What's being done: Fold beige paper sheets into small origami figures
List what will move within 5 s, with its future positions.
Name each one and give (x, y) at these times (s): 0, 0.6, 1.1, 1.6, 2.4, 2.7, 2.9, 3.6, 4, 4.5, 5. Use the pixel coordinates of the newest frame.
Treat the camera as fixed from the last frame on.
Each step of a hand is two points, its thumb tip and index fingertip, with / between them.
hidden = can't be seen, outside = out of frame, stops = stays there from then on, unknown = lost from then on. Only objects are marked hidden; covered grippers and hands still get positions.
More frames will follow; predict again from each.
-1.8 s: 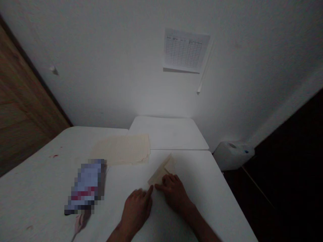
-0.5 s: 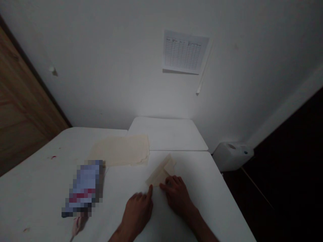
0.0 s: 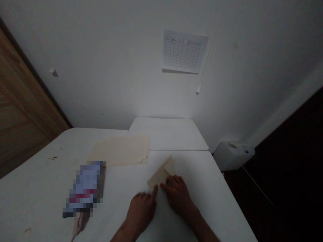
small folded beige paper: (162, 173) (162, 173) (162, 173) (162, 173) (162, 173) (163, 173) (163, 173) (164, 175) (166, 174) (165, 169) (164, 166)
left hand: (151, 201)/(158, 188) (148, 202)/(154, 188) (150, 201)/(155, 186) (150, 199)/(155, 185) (146, 195)/(149, 183) (147, 195)/(155, 184) (148, 194)/(156, 184) (161, 193)/(166, 184) (165, 189)/(166, 183) (173, 184)/(173, 180) (174, 179)/(173, 182)
right hand: (165, 190)/(160, 186) (167, 189)/(160, 185) (165, 190)/(157, 185) (166, 190)/(159, 185) (165, 190)/(157, 185) (165, 190)/(158, 185) (169, 188)/(161, 182) (176, 170)/(173, 164) (177, 171)/(174, 165) (177, 172)/(176, 163) (177, 173)/(176, 162)

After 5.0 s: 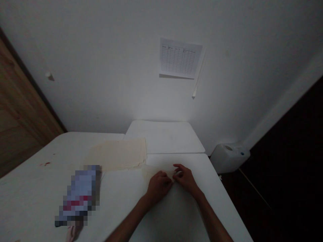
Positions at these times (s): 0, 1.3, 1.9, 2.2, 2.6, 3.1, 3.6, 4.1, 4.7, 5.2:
small folded beige paper: (161, 170) (163, 174) (163, 175) (163, 175) (163, 175) (163, 175) (163, 175) (161, 183) (161, 184) (166, 182)
left hand: (171, 183)/(171, 186) (165, 188)/(170, 187) (163, 189)/(171, 187) (162, 189)/(170, 188) (162, 189)/(170, 187) (164, 190)/(170, 191) (164, 191)/(170, 192) (150, 181)/(154, 173) (148, 178)/(151, 180) (154, 194)/(164, 179)
right hand: (175, 176)/(173, 166) (177, 188)/(172, 182) (177, 188)/(169, 182) (178, 187)/(172, 181) (177, 188)/(169, 182) (177, 186)/(173, 181) (179, 181)/(178, 174) (176, 176)/(174, 175) (180, 178)/(174, 177) (177, 180)/(173, 178)

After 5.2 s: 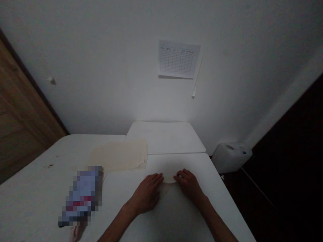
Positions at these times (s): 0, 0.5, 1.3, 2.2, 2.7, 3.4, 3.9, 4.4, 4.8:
small folded beige paper: (167, 182) (167, 182) (163, 185) (162, 185) (163, 185) (162, 185) (164, 175) stops
left hand: (155, 194)/(164, 179) (161, 194)/(165, 182) (158, 189)/(161, 180) (148, 187)/(150, 183) (151, 181)/(152, 180) (150, 181)/(153, 177) (152, 172)/(154, 174) (148, 184)/(155, 183) (154, 182)/(156, 185)
right hand: (178, 180)/(174, 178) (180, 181)/(174, 179) (171, 189)/(164, 180) (178, 185)/(175, 180) (175, 181)/(176, 182) (175, 183)/(175, 176) (176, 171)/(177, 172) (181, 179)/(176, 179) (178, 184)/(175, 181)

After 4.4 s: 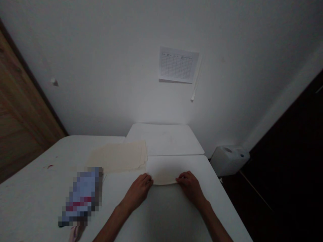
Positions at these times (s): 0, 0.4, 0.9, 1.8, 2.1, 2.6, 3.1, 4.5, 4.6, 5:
small folded beige paper: (165, 178) (165, 179) (161, 180) (157, 179) stops
left hand: (147, 186)/(154, 185) (154, 184)/(155, 187) (154, 194)/(158, 185) (152, 193)/(154, 186) (151, 183)/(151, 176) (152, 181)/(152, 176) (152, 181)/(153, 179) (153, 181)/(154, 182) (153, 182)/(155, 184) (151, 186)/(157, 185)
right hand: (180, 181)/(175, 181) (178, 186)/(174, 183) (164, 197)/(164, 182) (164, 187)/(159, 185) (161, 183)/(160, 185) (161, 183)/(160, 184) (161, 182)/(160, 185) (161, 183)/(160, 185) (161, 183)/(160, 184) (160, 183)/(157, 182)

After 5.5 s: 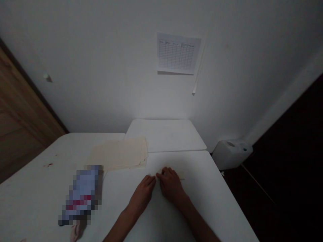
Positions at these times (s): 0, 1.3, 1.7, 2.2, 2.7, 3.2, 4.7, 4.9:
small folded beige paper: (158, 173) (156, 174) (154, 179) (156, 178) (164, 176) (170, 176) (171, 173) (171, 174)
left hand: (148, 187)/(158, 182) (151, 188)/(154, 182) (150, 190)/(152, 184) (147, 194)/(157, 182) (147, 197)/(156, 187) (163, 177)/(162, 180) (167, 179)/(171, 172) (167, 179)/(172, 173)
right hand: (162, 180)/(157, 175) (160, 181)/(153, 178) (162, 180)/(155, 175) (162, 180)/(156, 175) (175, 175)/(174, 172) (176, 174)/(178, 169) (176, 174)/(173, 168) (176, 175)/(173, 174)

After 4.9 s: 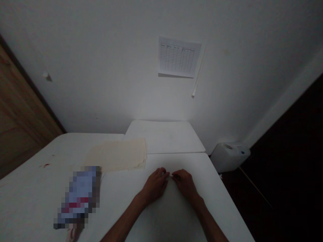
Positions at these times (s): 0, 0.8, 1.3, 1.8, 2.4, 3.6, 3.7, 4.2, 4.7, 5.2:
small folded beige paper: (170, 176) (171, 177) (171, 179) (172, 176) (171, 178) (162, 181) (163, 181) (163, 181) (162, 181) (163, 178)
left hand: (166, 181)/(171, 175) (167, 182)/(171, 181) (167, 183)/(172, 179) (166, 184)/(174, 180) (165, 184)/(174, 181) (153, 191)/(154, 190) (153, 191)/(154, 192) (148, 192)/(154, 191) (151, 186)/(154, 182) (157, 172)/(155, 166)
right hand: (175, 177)/(172, 176) (175, 177)/(173, 176) (175, 180)/(169, 175) (180, 180)/(175, 176) (179, 182)/(171, 175) (177, 182)/(172, 181) (177, 183)/(172, 182) (174, 185)/(172, 182) (174, 183)/(172, 181) (173, 180)/(171, 178)

